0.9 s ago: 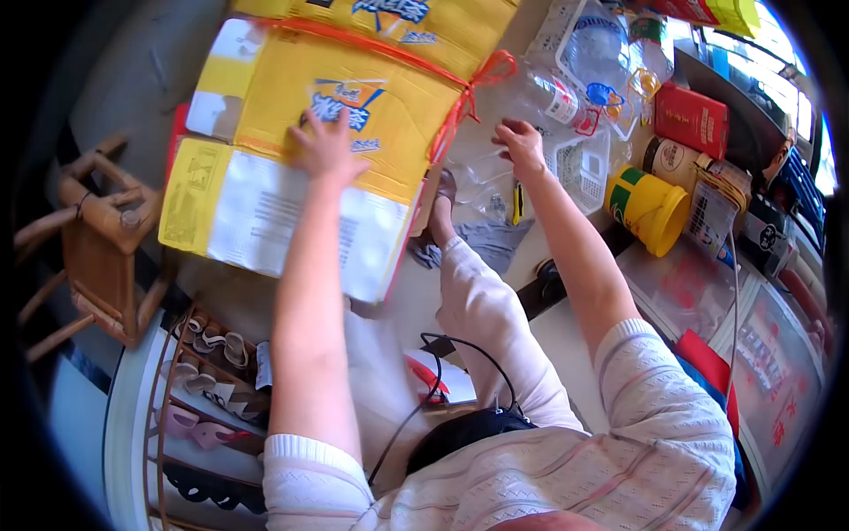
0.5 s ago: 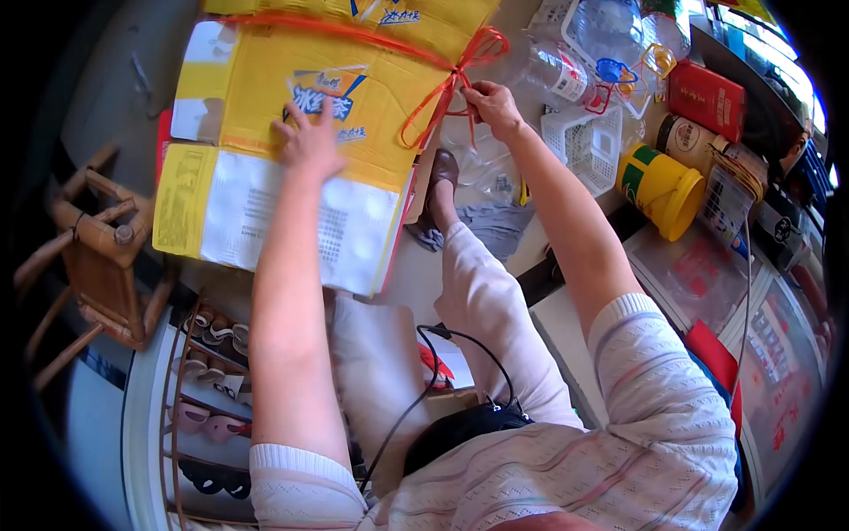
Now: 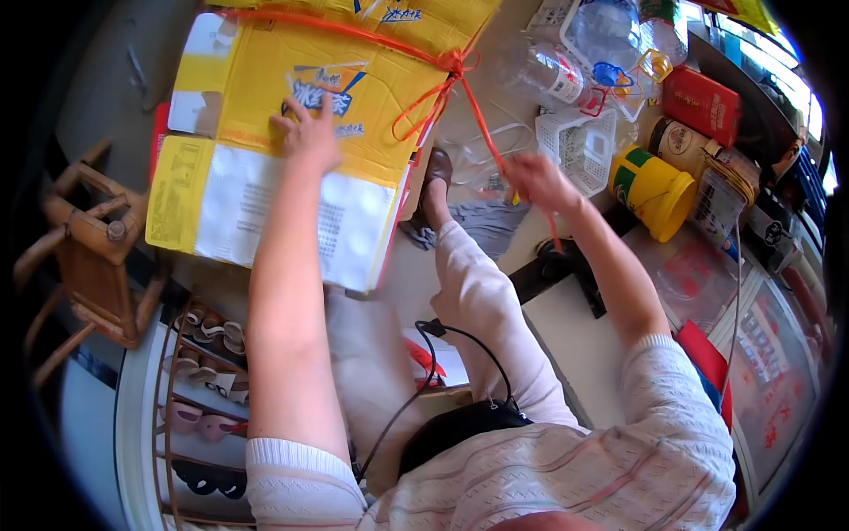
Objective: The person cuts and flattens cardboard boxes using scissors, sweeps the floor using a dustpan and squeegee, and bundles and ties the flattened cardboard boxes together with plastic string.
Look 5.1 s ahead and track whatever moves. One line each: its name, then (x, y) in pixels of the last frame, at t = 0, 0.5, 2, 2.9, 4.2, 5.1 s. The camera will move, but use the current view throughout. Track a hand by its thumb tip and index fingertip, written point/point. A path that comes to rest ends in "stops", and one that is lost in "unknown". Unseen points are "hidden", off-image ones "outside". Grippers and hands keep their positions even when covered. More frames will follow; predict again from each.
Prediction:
left hand: (327, 154)/(324, 92) (326, 152)/(324, 91) (318, 148)/(323, 93) (319, 141)/(324, 96) stops
right hand: (510, 171)/(508, 179) (613, 192)/(610, 178) (506, 188)/(508, 199) (506, 204)/(499, 173) (590, 166)/(589, 158) (473, 53)/(481, 55)

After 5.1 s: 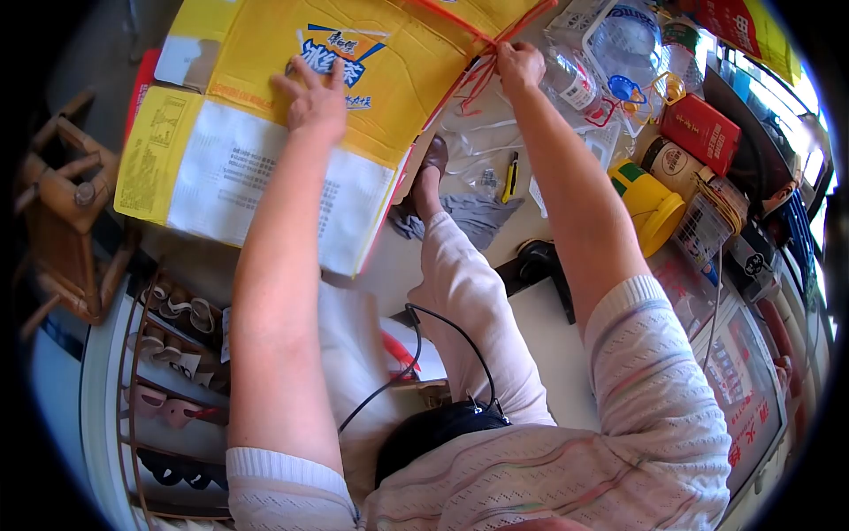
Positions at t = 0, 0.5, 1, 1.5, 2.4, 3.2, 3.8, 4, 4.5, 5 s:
red plastic string: (491, 49) (482, 71) (501, 64) (500, 57) (480, 61) (470, 74) (389, 41) (372, 72) (407, 121) (436, 113)
right hand: (501, 42)/(507, 47) (487, 82)/(486, 80) (510, 61)/(521, 63) (533, 75)/(532, 77) (481, 70)/(476, 64) (568, 229)/(570, 204) (390, 49)/(396, 46) (375, 83)/(383, 90) (483, 122)/(478, 119) (487, 74)/(483, 81)

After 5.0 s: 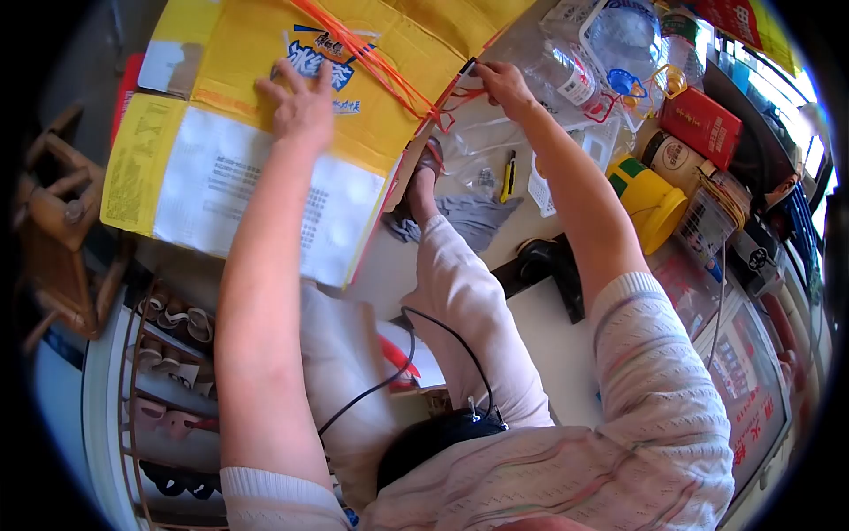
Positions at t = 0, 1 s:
red plastic string: (427, 113) (561, 244)
right hand: (479, 69)/(475, 77) (619, 387)/(618, 384)

